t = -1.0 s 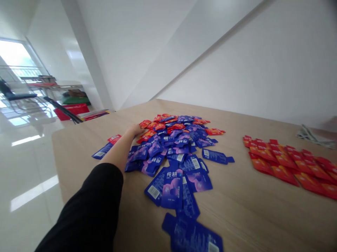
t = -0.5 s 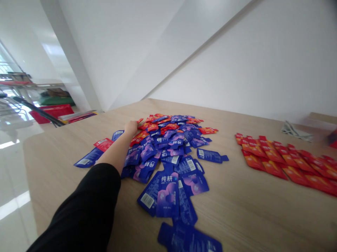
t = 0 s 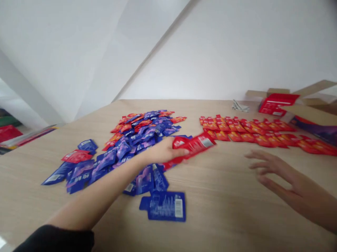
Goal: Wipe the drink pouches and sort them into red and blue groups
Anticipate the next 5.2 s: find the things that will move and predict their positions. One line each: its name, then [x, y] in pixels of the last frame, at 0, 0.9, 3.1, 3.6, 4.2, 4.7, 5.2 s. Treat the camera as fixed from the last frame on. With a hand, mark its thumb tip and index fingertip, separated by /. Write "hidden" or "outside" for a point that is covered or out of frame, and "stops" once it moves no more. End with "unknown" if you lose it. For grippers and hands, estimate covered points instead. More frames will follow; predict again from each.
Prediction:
small bunch of red drink pouches: [190, 148] [297, 234] hidden hidden hidden hidden hidden
red drink pouch: [77, 156] [77, 156] [77, 156] [87, 156] [83, 164] [167, 145] [258, 205]
red drink pouch: hidden hidden hidden [128, 124] [129, 130] [210, 141] [253, 179]
left hand: [187, 150]/[184, 152] outside/[311, 229] [115, 146]/[120, 142] [90, 153]/[74, 159] [79, 155]/[76, 160] [159, 150]/[164, 154] [248, 208]/[246, 216]

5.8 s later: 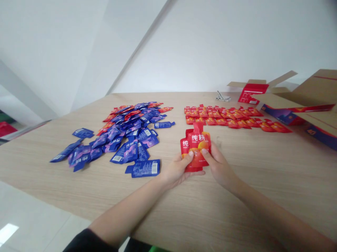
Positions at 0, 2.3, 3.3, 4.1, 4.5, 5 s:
red drink pouch: [199, 146] [251, 112] hidden hidden hidden hidden
red drink pouch: hidden hidden hidden [108, 127] [102, 119] [180, 136]
right hand: [202, 147]/[199, 144] [246, 116]/[251, 116] [240, 118]/[238, 120] [155, 135]/[153, 140] [169, 126]/[168, 127] [189, 132]/[187, 129]

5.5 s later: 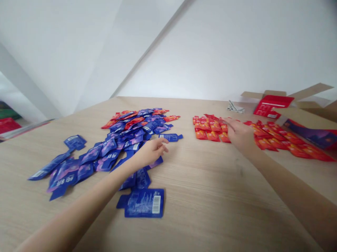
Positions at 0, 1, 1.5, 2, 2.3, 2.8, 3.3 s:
small bunch of red drink pouches: hidden [135, 122] [139, 121] [130, 115] [155, 105] [213, 138] [218, 130]
left hand: [166, 147]/[170, 146] [136, 122]/[135, 119] [139, 123]/[138, 119] [137, 117]/[135, 115] [153, 110]/[153, 114] [210, 139]/[204, 150] [210, 165]/[212, 161]
right hand: [228, 126]/[221, 121] [212, 140]/[212, 140] [220, 143]/[220, 143] [227, 146]/[226, 145] [216, 147]/[211, 144] [203, 159]/[201, 153] [231, 139]/[228, 142]

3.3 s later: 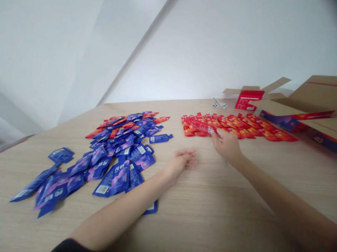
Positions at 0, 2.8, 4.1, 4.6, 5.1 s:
red drink pouch: [162, 120] [205, 125] hidden hidden hidden
red drink pouch: hidden hidden [91, 137] [91, 133] [92, 129]
left hand: [195, 158]/[197, 154] [160, 211]/[168, 206] [92, 129]/[89, 128] unknown
right hand: [212, 132]/[211, 136] [209, 127]/[203, 122] unknown

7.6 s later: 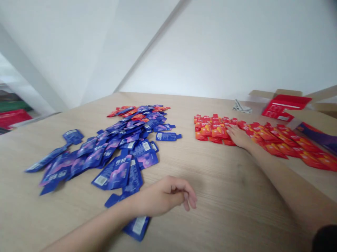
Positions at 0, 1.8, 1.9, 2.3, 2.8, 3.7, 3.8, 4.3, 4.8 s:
red drink pouch: hidden [173, 129] [219, 168] [273, 200] [254, 195] [285, 137] [268, 134] hidden hidden
left hand: [190, 199]/[196, 211] [150, 138]/[162, 126] [191, 170]/[203, 156] [260, 212]/[247, 202] [246, 175]/[243, 192] [156, 192]/[163, 201] [146, 189]/[152, 189] [133, 200]/[135, 210] [123, 201]/[126, 211]
right hand: [228, 132]/[225, 128] [220, 183]/[206, 166] [222, 174]/[202, 169] [265, 201]/[253, 209] [285, 233]/[262, 210] [285, 140]/[278, 139] [273, 136]/[268, 137] [147, 120]/[149, 117] [134, 123]/[137, 120]

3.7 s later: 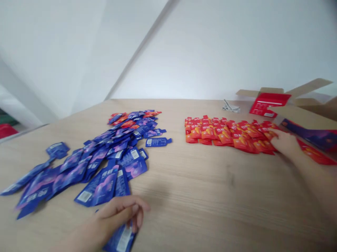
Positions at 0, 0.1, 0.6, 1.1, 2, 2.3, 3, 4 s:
red drink pouch: [270, 133] [255, 132] hidden hidden hidden hidden hidden hidden
red drink pouch: hidden hidden [125, 126] [122, 127] [193, 130] hidden hidden hidden
red drink pouch: hidden hidden hidden hidden [131, 131] [131, 131] [124, 128] [226, 127]
left hand: [140, 205]/[148, 213] [129, 202]/[138, 202] [116, 216]/[119, 227] [103, 219]/[109, 230] [116, 226]/[120, 236] [116, 228]/[116, 239] [125, 229]/[116, 238] [115, 213]/[121, 225]
right hand: [270, 136]/[264, 136] [259, 133]/[254, 135] [136, 127]/[138, 124] [124, 131]/[127, 127] [194, 129]/[198, 131] [167, 123]/[166, 122] [134, 133]/[137, 128] [232, 129]/[229, 123]

